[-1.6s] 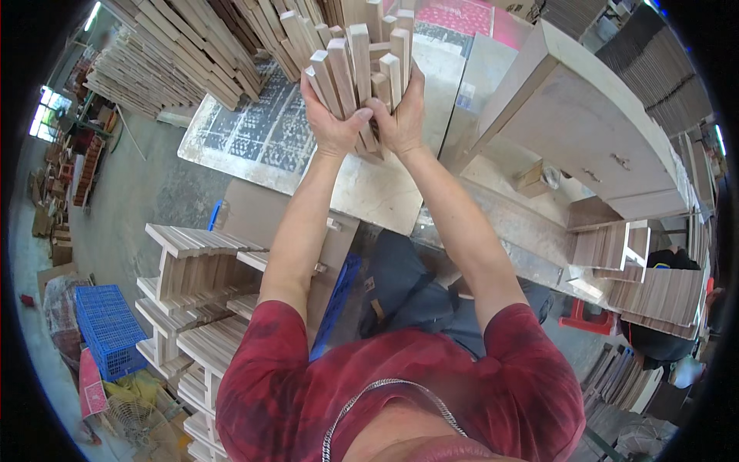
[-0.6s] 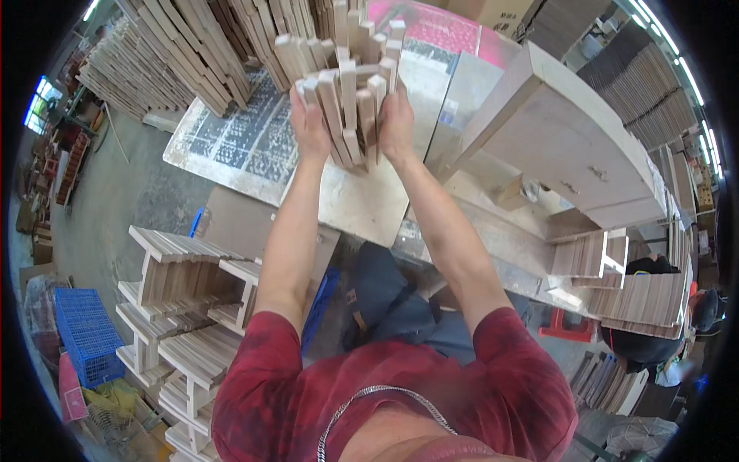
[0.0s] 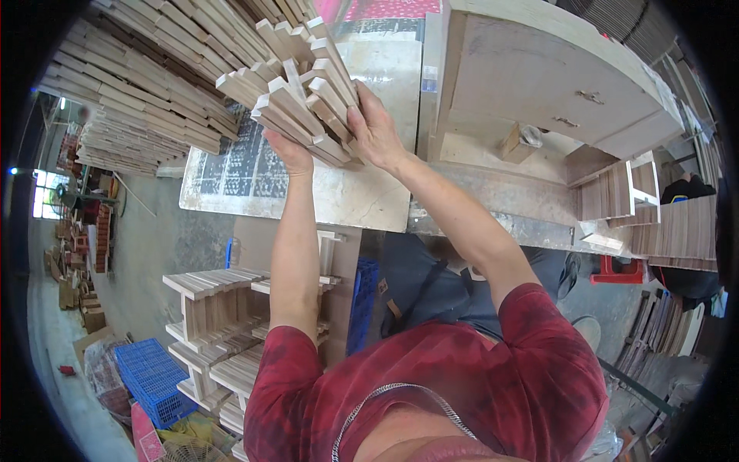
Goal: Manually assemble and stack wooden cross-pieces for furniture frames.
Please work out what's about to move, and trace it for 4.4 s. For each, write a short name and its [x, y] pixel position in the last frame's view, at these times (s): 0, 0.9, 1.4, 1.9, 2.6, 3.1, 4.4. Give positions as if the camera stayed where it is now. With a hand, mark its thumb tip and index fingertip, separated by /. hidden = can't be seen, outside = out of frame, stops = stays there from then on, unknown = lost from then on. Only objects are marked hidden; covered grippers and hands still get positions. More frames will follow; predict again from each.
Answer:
tall nested stack of wooden cross frames: [306, 98] [338, 143] stops
H-shaped wooden piece: hidden hidden hidden [632, 186] [631, 182] [628, 258] [500, 239]
H-shaped wooden piece: hidden hidden hidden hidden hidden [290, 334] [504, 242]
left hand: [260, 132]/[274, 102] [246, 137]/[242, 126] [289, 106]/[242, 102] [319, 136]/[251, 144] [343, 232]/[283, 211] [310, 297]/[294, 292] [493, 257]/[483, 254]
right hand: [351, 108]/[360, 80] [325, 116]/[363, 71] [479, 266]/[484, 223] [647, 207]/[650, 189] [648, 194]/[648, 180] [634, 267]/[638, 238] [509, 254]/[503, 246]

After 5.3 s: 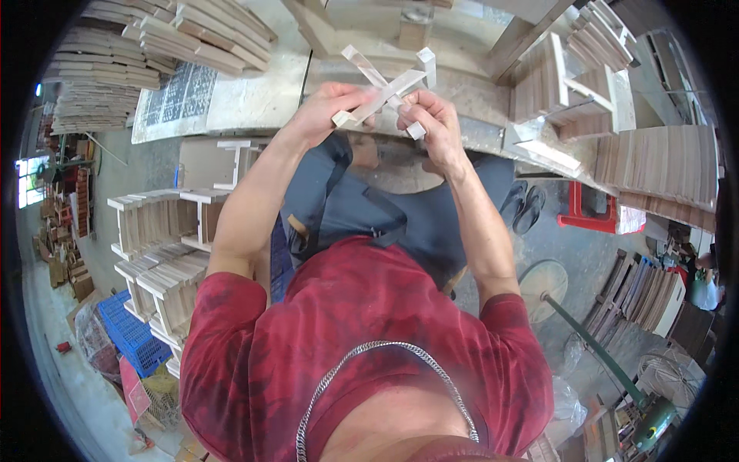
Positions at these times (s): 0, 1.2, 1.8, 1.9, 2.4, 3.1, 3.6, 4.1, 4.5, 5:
tall nested stack of wooden cross frames: [214, 35] [214, 35] [214, 35] [214, 35] [214, 35] [220, 26] [215, 10] [200, 25] stops
H-shaped wooden piece: [386, 92] [427, 25] [342, 89] [308, 109] [257, 91] [249, 95] stops
H-shaped wooden piece: [387, 92] [413, 18] [336, 79] [287, 102] [257, 91] [249, 95] stops
H-shaped wooden piece: hidden hidden hidden hidden hidden hidden hidden [581, 84] [592, 98] [595, 134]
left hand: [371, 93]/[379, 100] [405, 30]/[390, 29] [328, 81]/[329, 81] [270, 98]/[280, 102] [204, 87]/[213, 92] [243, 68]/[227, 39] [240, 68]/[228, 44] [183, 148]/[163, 147] [180, 211]/[159, 204] [208, 228]/[205, 226]
right hand: [406, 109]/[401, 112] [435, 38]/[462, 50] [407, 110]/[399, 90] [368, 117]/[341, 100] [277, 90]/[288, 81] [252, 5]/[265, 12] [250, 37]/[253, 30] [610, 117]/[613, 94] [609, 113]/[612, 105] [609, 160]/[620, 159]

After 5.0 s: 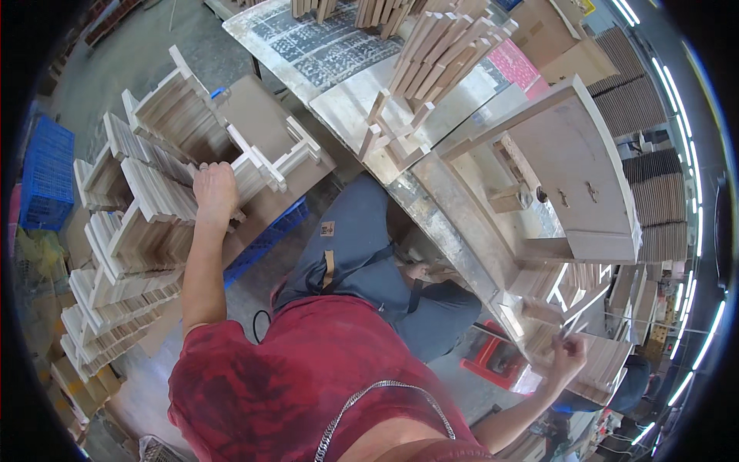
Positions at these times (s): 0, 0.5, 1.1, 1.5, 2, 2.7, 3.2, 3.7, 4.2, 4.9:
H-shaped wooden piece: [557, 323] [487, 230] [461, 264] [470, 273] [474, 259] [528, 208] [525, 204] [501, 215] [450, 119] [402, 124]
H-shaped wooden piece: [217, 191] [215, 191] [441, 260] [471, 280] [471, 257] [524, 198] [521, 195] [505, 208] [450, 119] [402, 124]
left hand: [224, 181]/[223, 176] [229, 173]/[225, 172] [388, 251]/[398, 238] [437, 267]/[437, 263] [444, 245]/[438, 247] [507, 193]/[497, 178] [504, 191]/[497, 180] [487, 195]/[477, 189] [375, 132]/[361, 115] [374, 146]/[364, 131]
right hand: [556, 341]/[563, 343] [470, 267]/[484, 261] [446, 266]/[451, 262] [446, 284]/[452, 272] [451, 269]/[454, 265] [510, 212]/[514, 218] [510, 210]/[514, 226] [503, 253]/[507, 241] [483, 157]/[487, 143] [402, 149]/[420, 143]

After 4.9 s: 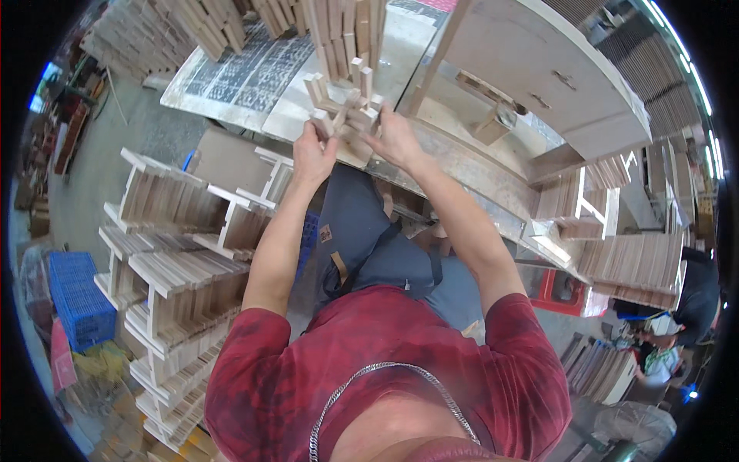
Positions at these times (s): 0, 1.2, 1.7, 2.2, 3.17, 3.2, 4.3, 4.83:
H-shaped wooden piece: hidden [606, 206] [529, 205] [448, 219] [453, 199] [452, 199] [509, 126] [506, 122]
H-shaped wooden piece: hidden [192, 241] [194, 212] [451, 230] [453, 200] [453, 200] [497, 114] [494, 113]
left hand: [337, 138]/[322, 128] [225, 229]/[220, 229] [214, 221]/[210, 219] [437, 244]/[435, 228] [445, 207]/[447, 199] [445, 206]/[447, 198] [489, 122]/[477, 115] [486, 120]/[473, 113]
right hand: [362, 128]/[379, 113] [607, 221]/[616, 214] [519, 231]/[525, 215] [447, 244]/[452, 233] [453, 219]/[455, 212] [453, 219]/[455, 212] [506, 135]/[516, 146] [504, 134]/[515, 146]

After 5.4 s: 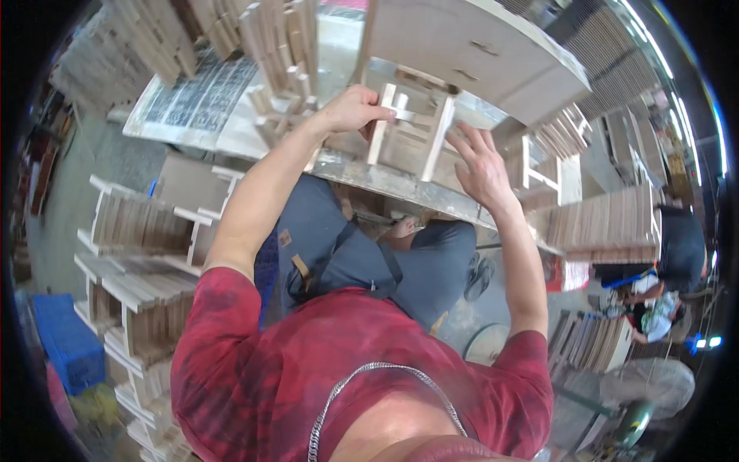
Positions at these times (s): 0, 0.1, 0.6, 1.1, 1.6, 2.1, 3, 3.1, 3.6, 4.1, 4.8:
H-shaped wooden piece: [410, 127] [412, 132] [293, 82] [284, 91] [294, 113] [294, 108] [306, 102] [293, 105] stops
H-shaped wooden piece: [411, 118] [407, 119] [293, 82] [284, 91] [294, 113] [294, 108] [306, 102] [293, 105] stops
H-shaped wooden piece: hidden hidden hidden hidden hidden hidden hidden hidden [544, 182] [546, 176] [447, 192]
H-shaped wooden piece: hidden hidden hidden hidden hidden hidden hidden hidden hidden [193, 264] [222, 213]
left hand: [396, 113]/[386, 120] [387, 109]/[382, 122] [289, 136]/[271, 132] [282, 142]/[271, 135] [300, 152]/[268, 126] [301, 138]/[271, 129] [283, 112]/[267, 108] [275, 112]/[255, 107] [235, 164]/[206, 159] [202, 241]/[193, 238] [242, 239]/[237, 211]
right hand: [458, 159]/[453, 139] [455, 162]/[448, 142] [333, 74]/[333, 67] [319, 87]/[318, 80] [325, 95]/[329, 98] [317, 90]/[328, 98] [306, 144]/[320, 118] [304, 150]/[321, 122] [547, 200]/[552, 186] [555, 190]/[560, 183] [443, 203]/[448, 202]

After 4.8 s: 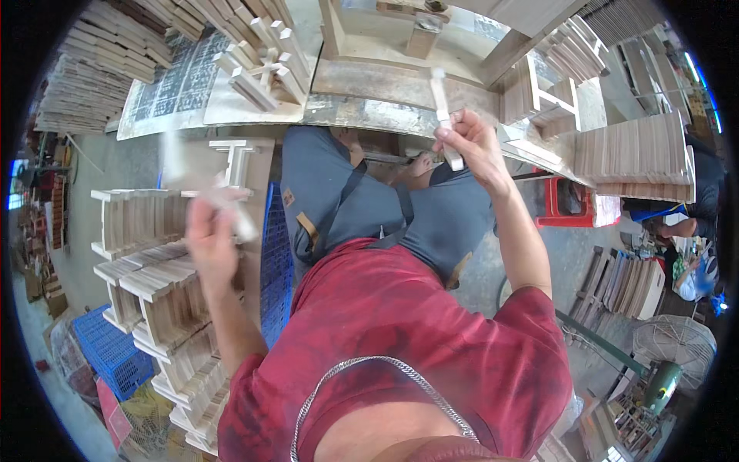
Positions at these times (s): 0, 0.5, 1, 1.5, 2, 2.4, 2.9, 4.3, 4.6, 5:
H-shaped wooden piece: [445, 118] [405, 141] [402, 136] [418, 94] [429, 37] [431, 33] [416, 57] [269, 57] [273, 64] [269, 65]
H-shaped wooden piece: [206, 191] [412, 149] [405, 136] [421, 93] [415, 30] [414, 29] [406, 50] [269, 57] [273, 64] [269, 65]
left hand: [231, 210]/[221, 184] [390, 161]/[390, 155] [389, 146]/[390, 145] [388, 121]/[390, 109] [400, 40]/[387, 38] [402, 35]/[391, 32] [384, 56]/[372, 53] [286, 104]/[247, 89] [293, 98]/[245, 87] [285, 88]/[244, 88]
right hand: [442, 130]/[447, 129] [408, 165]/[414, 150] [403, 153]/[403, 138] [427, 101]/[418, 105] [430, 53]/[446, 54] [431, 44]/[448, 48] [435, 85]/[440, 76] [285, 32]/[310, 35] [285, 32]/[311, 40] [282, 25]/[298, 35]

